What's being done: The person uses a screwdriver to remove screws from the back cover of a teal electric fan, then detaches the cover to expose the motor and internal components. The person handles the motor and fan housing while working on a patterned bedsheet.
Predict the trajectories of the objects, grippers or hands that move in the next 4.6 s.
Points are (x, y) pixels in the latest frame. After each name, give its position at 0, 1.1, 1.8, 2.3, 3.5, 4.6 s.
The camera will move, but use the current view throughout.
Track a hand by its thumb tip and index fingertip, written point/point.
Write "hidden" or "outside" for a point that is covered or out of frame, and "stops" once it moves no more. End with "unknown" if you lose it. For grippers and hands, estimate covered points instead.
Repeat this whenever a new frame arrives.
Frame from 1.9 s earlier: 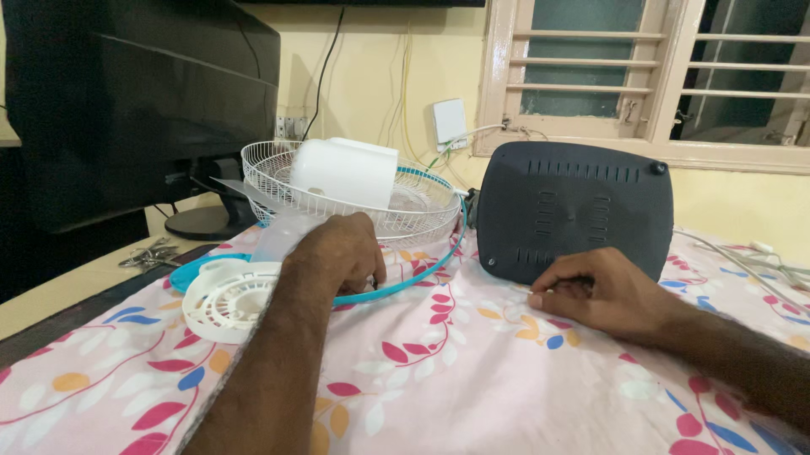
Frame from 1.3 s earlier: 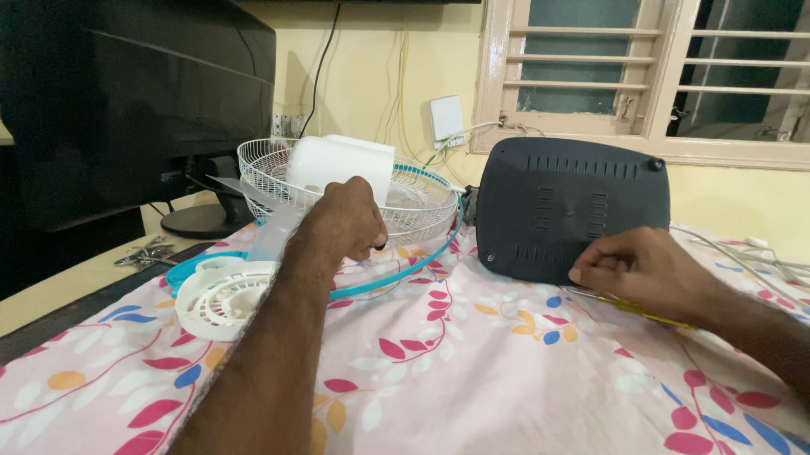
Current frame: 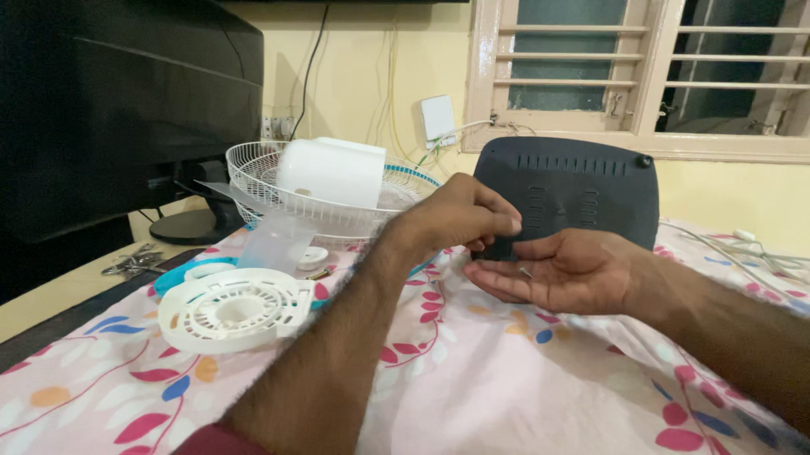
small silver screw: (525, 272) (510, 214) hidden hidden (508, 241) hidden
left hand: (512, 227)/(511, 227) (482, 213)/(487, 201) (495, 237)/(498, 225) (494, 238)/(508, 227) (500, 241)/(507, 235) (498, 236)/(511, 233)
right hand: (516, 243)/(480, 258) (529, 221)/(515, 216) (515, 235)/(507, 236) (512, 237)/(511, 235) (511, 246)/(520, 253) (525, 230)/(515, 231)

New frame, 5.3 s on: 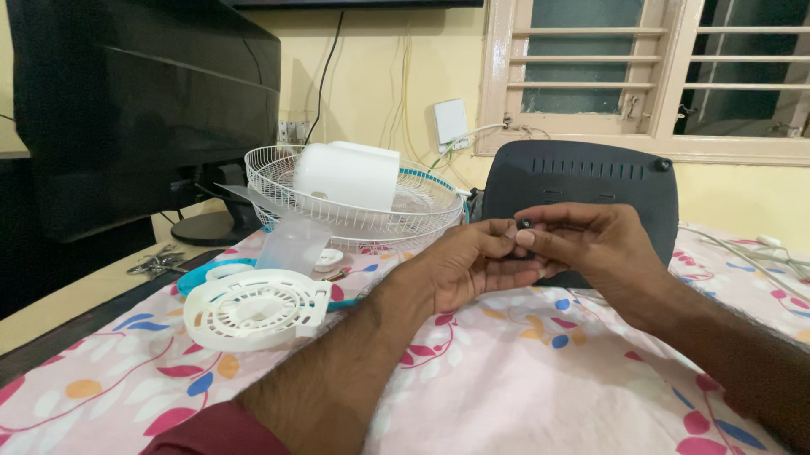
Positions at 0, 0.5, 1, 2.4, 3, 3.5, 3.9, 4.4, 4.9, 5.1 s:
black fan base: (580, 196) (580, 196) (580, 196) (580, 196) (580, 196) (580, 196) (580, 196) (577, 205) (580, 228) (578, 232)
small black rubber foot: (524, 225) (517, 234) (518, 229) (518, 229) (526, 237) (528, 245) (539, 242) (557, 210) hidden hidden
left hand: (513, 237)/(523, 234) (509, 234)/(530, 236) (510, 223)/(536, 240) (518, 218)/(500, 243) (526, 217)/(507, 251) (528, 234)/(515, 261) (499, 206)/(499, 239) (507, 231)/(483, 200) (519, 170)/(484, 158) (532, 184)/(518, 155)
right hand: (532, 237)/(520, 223) (536, 235)/(517, 232) (535, 240)/(520, 227) (538, 239)/(525, 227) (542, 238)/(534, 233) (543, 248)/(533, 238) (549, 238)/(540, 235) (567, 203)/(559, 204) (542, 162)/(540, 154) (538, 162)/(547, 142)

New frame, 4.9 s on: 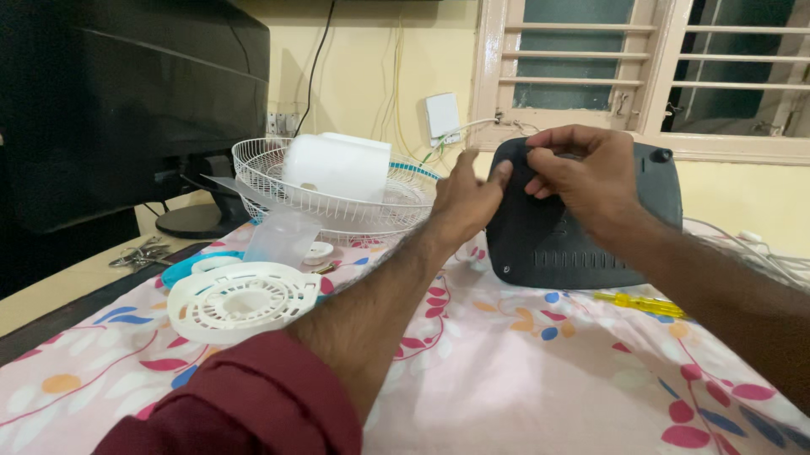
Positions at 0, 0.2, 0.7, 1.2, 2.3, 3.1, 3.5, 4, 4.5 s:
black fan base: (570, 222) (568, 226) (572, 231) (582, 215) (586, 216) (582, 222) (585, 227) (585, 226) (592, 220)
left hand: (510, 164)/(476, 151) (523, 178)/(509, 148) (517, 174)/(512, 162) (537, 194)/(502, 141) (504, 159)/(509, 149) (517, 159)/(511, 137) (510, 164)/(509, 147) (509, 169)/(508, 150) (514, 164)/(511, 149)
right hand: (533, 156)/(531, 148) (529, 156)/(538, 135) (521, 163)/(542, 128) (522, 156)/(532, 104) (522, 156)/(523, 150) (527, 162)/(529, 152) (528, 160)/(521, 146) (527, 164)/(527, 147) (533, 160)/(529, 149)

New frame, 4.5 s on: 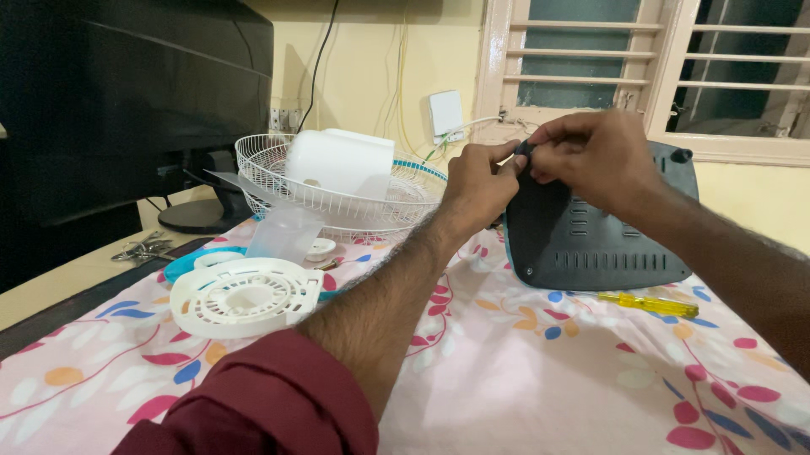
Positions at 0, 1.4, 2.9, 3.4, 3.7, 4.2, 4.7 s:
right hand: (539, 156)/(535, 145) (530, 158)/(531, 149) (537, 141)/(536, 143) (537, 150)/(537, 147) (535, 147)/(539, 148) (539, 153)/(538, 159) (649, 290)/(640, 278)

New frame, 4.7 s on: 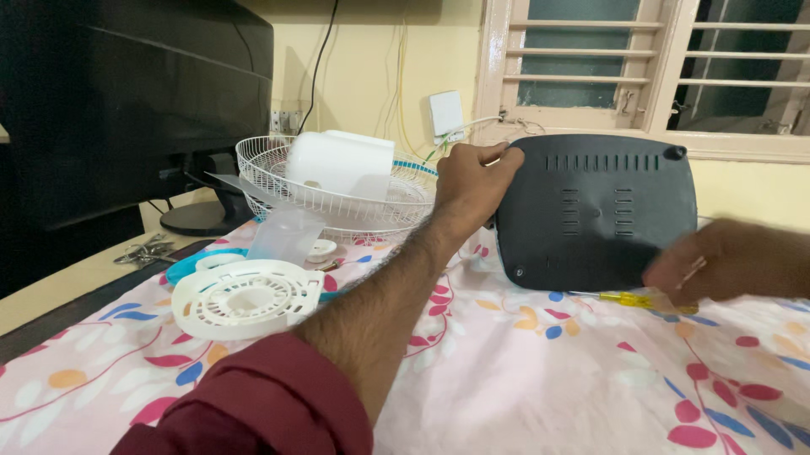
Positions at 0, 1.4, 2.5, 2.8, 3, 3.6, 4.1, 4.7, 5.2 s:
black fan base: (596, 212) (591, 213) (579, 221) (582, 218) (591, 213) stops
yellow screwdriver: (639, 301) (577, 156) (568, 159) (544, 145) (557, 149) (568, 151) (547, 152) (540, 147) (552, 143)
left hand: (518, 156)/(506, 149) (523, 155)/(508, 143) (517, 164)/(506, 137) (517, 168)/(505, 144) (513, 169)/(500, 146) (534, 177)/(519, 185) (532, 181)/(503, 184) (531, 183)/(501, 186) (529, 184)/(498, 190)
right hand: (652, 289)/(643, 278) (596, 162)/(589, 147) (550, 164)/(591, 168) (555, 145)/(587, 164) (556, 121)/(589, 163) (562, 163)/(583, 154) (549, 146)/(589, 180) (546, 135)/(592, 163) (554, 150)/(582, 142)

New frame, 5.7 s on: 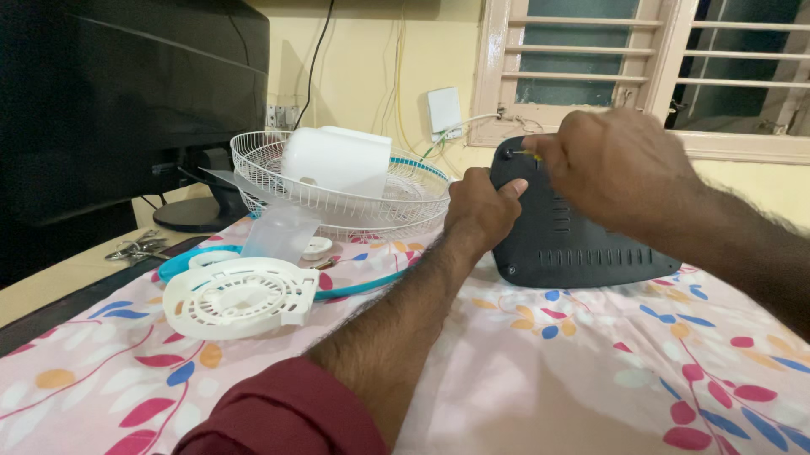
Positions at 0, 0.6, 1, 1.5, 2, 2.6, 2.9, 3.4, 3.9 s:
black fan base: (577, 220) (586, 217) (586, 214) (586, 214) (590, 209) (591, 211) (576, 211) (572, 211) (565, 214)
yellow screwdriver: (537, 154) (529, 147) (554, 147) (524, 148) (556, 137) (572, 157) (602, 150) (575, 186) (562, 152)
left hand: (525, 183)/(495, 190) (528, 186)/(492, 188) (523, 185)/(488, 185) (527, 185)/(492, 188) (527, 185)/(494, 192) (529, 184)/(495, 189) (515, 179)/(495, 181) (504, 181)/(488, 179) (512, 195)/(489, 176)
right hand: (535, 148)/(590, 169) (534, 137)/(582, 149) (539, 158)/(581, 141) (535, 135)/(583, 149) (553, 143)/(589, 129) (585, 155)/(608, 172) (616, 148)/(626, 149) (589, 192)/(595, 193) (562, 160)/(564, 145)

